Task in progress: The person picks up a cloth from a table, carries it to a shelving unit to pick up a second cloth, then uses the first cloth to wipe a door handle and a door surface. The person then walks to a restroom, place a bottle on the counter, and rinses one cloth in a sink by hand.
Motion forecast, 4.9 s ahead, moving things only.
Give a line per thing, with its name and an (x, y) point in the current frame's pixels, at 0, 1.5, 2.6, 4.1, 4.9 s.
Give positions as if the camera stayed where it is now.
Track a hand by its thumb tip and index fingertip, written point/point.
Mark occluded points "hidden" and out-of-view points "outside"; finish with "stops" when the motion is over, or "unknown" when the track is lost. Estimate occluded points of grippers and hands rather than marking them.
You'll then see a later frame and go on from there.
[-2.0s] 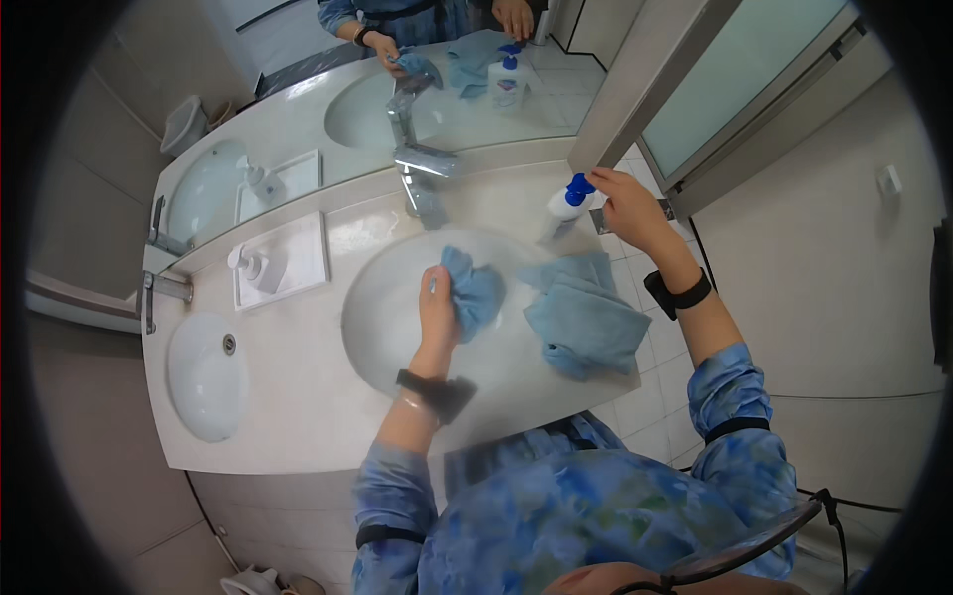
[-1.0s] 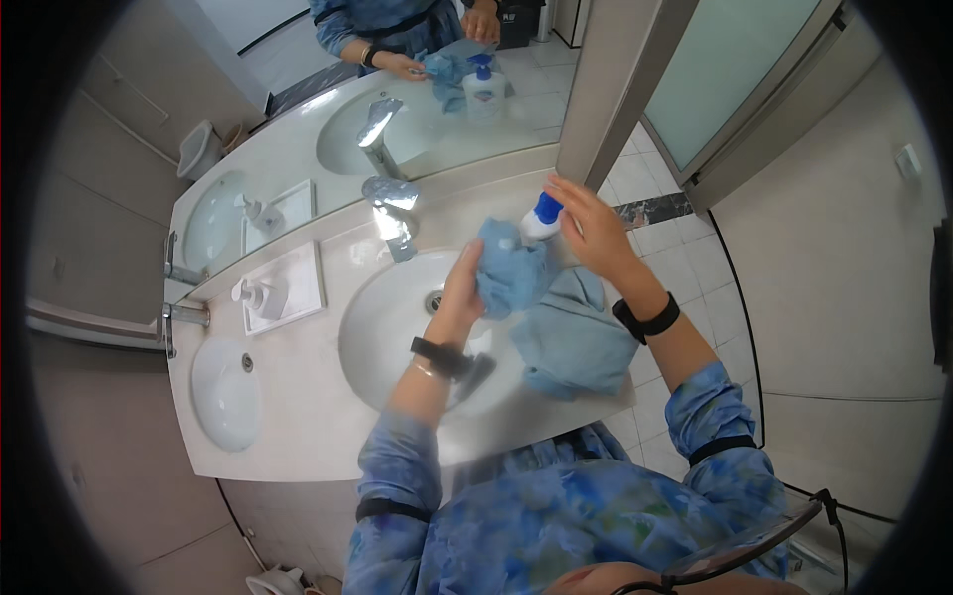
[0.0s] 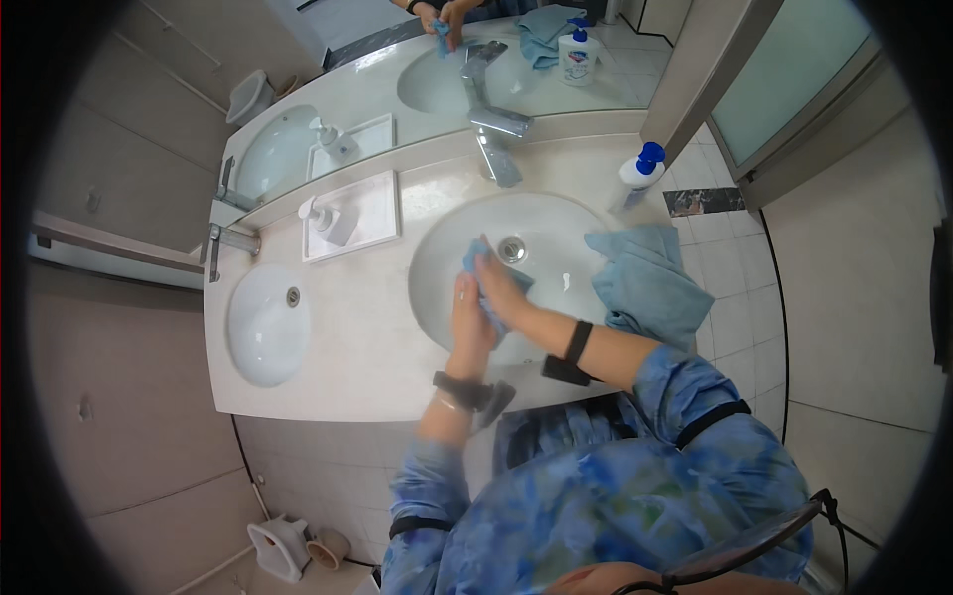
light blue cloth: (488, 280) (477, 258) (503, 265) (503, 265) (511, 277)
left hand: (465, 275)/(480, 266) (469, 250)/(492, 253) (485, 252)/(504, 250) (482, 255)/(499, 260) (480, 266)/(490, 265)
right hand: (479, 256)/(482, 237) (485, 261)/(492, 256) (490, 246)/(496, 248) (496, 251)/(500, 256) (503, 256)/(501, 248)

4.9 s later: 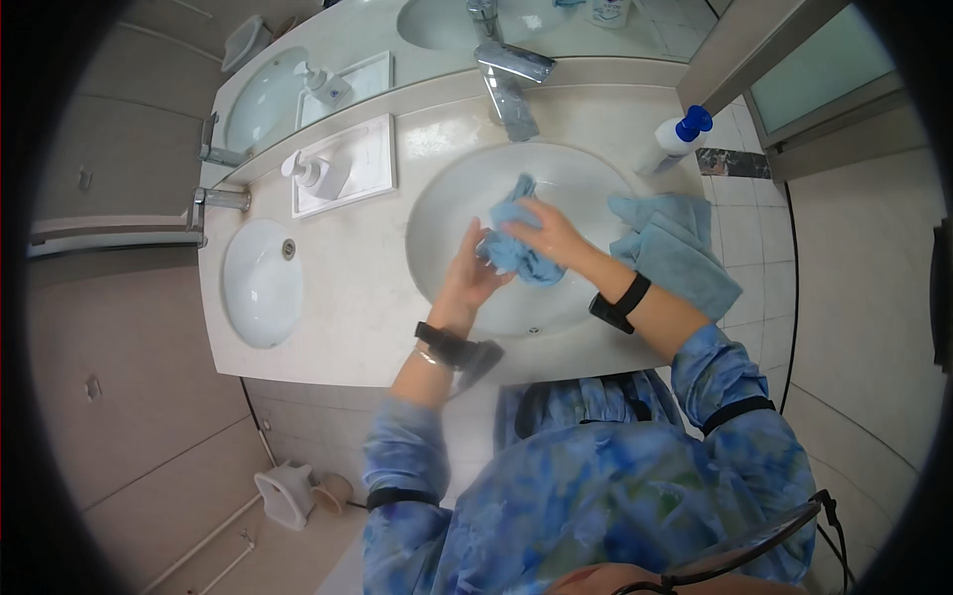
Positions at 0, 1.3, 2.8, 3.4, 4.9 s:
light blue cloth: (518, 242) (512, 254) (503, 216) (521, 241) (524, 227)
left hand: (484, 228)/(495, 224) (487, 232)/(507, 230) (485, 208)/(506, 203) (487, 213)/(517, 213) (489, 231)/(502, 223)
right hand: (509, 222)/(507, 209) (495, 219)/(506, 222) (499, 209)/(508, 209) (510, 210)/(515, 214) (529, 216)/(522, 211)

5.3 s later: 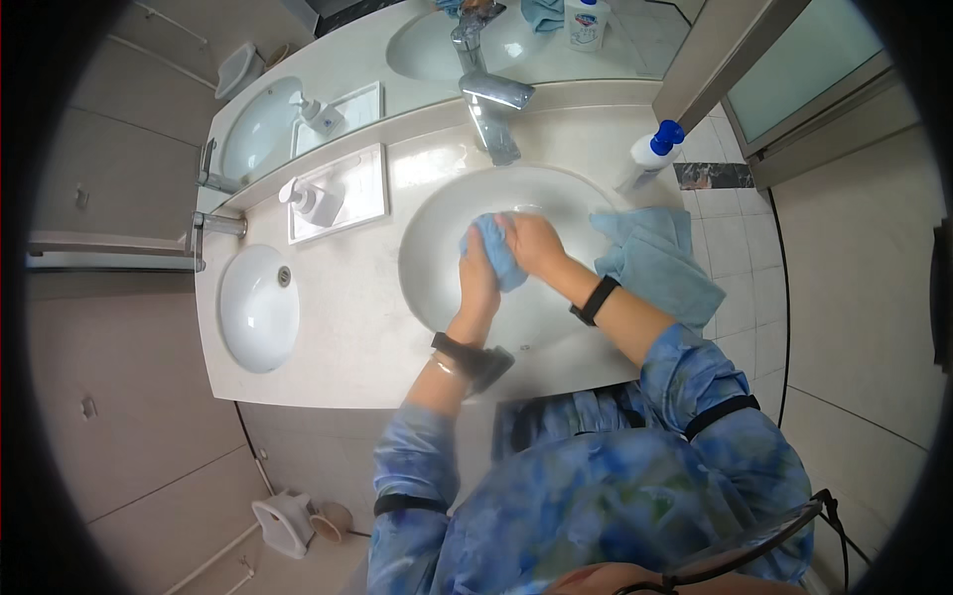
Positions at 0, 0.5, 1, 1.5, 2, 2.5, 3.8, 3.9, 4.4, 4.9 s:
light blue cloth: (499, 250) (507, 258) (489, 250) (513, 255) (509, 237) (504, 230) (456, 264) (459, 264) (498, 225) (515, 202)
left hand: (472, 231)/(489, 225) (476, 243)/(497, 238) (476, 239)/(500, 237) (487, 234)/(509, 231) (492, 231)/(485, 211) (484, 218)/(499, 222) (417, 254)/(431, 254) (419, 255)/(431, 254) (459, 218)/(473, 216) (474, 203)/(490, 203)
right hand: (486, 227)/(507, 239) (494, 232)/(513, 247) (483, 243)/(506, 258) (509, 213)/(516, 228) (515, 227)/(505, 219) (513, 213)/(508, 220) (573, 107)/(546, 89) (567, 101)/(539, 81) (541, 210)/(538, 198) (534, 176)/(526, 170)

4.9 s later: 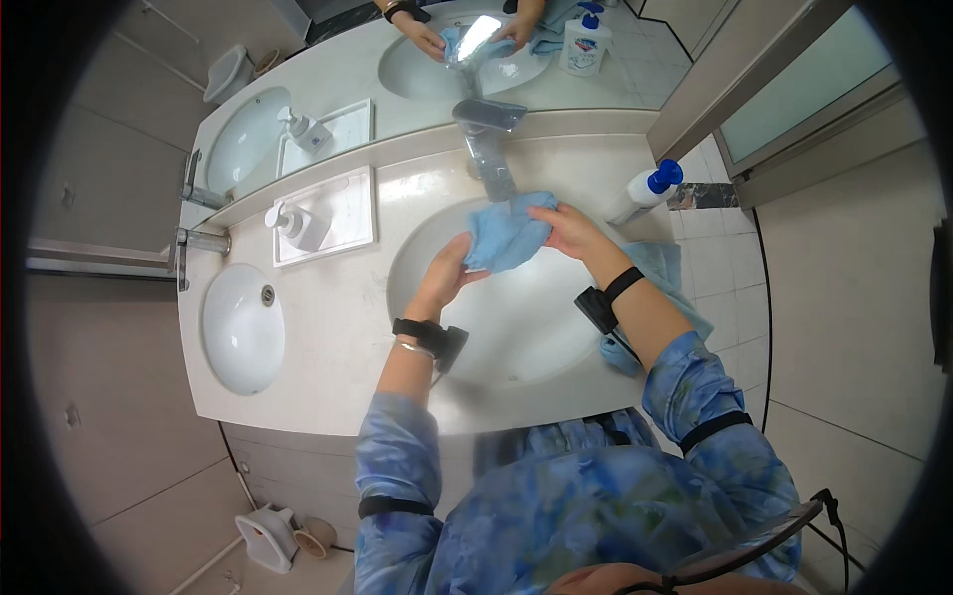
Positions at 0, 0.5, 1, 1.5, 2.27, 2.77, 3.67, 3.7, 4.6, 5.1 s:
light blue cloth: (508, 234) (507, 245) (496, 231) (494, 239) (499, 242) (481, 258) (507, 255) (506, 256) (495, 242) (489, 253)
left hand: (467, 234)/(481, 233) (482, 220)/(493, 224) (498, 220)/(498, 222) (487, 228)/(495, 230) (421, 219)/(434, 217) (404, 209)/(422, 206) (481, 244)/(501, 250) (482, 243)/(503, 247) (485, 234)/(491, 238) (464, 231)/(471, 226)
right hand: (528, 208)/(519, 200) (512, 210)/(505, 210) (505, 225)/(498, 233) (499, 226)/(505, 248) (550, 215)/(550, 205) (562, 258)/(551, 243) (514, 221)/(500, 224) (513, 224)/(500, 227) (502, 237)/(501, 246) (489, 228)/(486, 229)

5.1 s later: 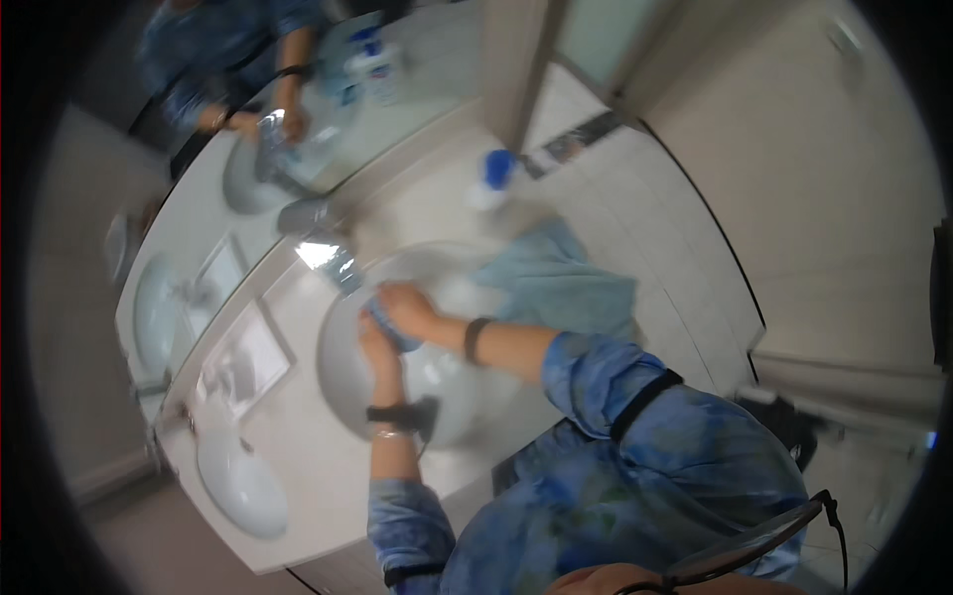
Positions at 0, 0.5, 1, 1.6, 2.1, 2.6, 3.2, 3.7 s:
light blue cloth: (390, 324) (382, 314) (374, 303) (404, 313) (389, 305) (404, 319) (399, 314) (400, 301)
left hand: (358, 318)/(365, 307) (348, 310)/(357, 299) (337, 310)/(354, 304) (369, 304)/(384, 296) (392, 285)/(390, 289) (363, 294)/(386, 302) (374, 323)/(362, 317) (406, 317)/(401, 303)
right hand: (375, 305)/(375, 305) (362, 301)/(367, 310) (350, 312)/(356, 319) (385, 273)/(384, 276) (399, 287)/(392, 301) (397, 295)/(406, 305) (384, 282)/(410, 290) (390, 288)/(382, 269)

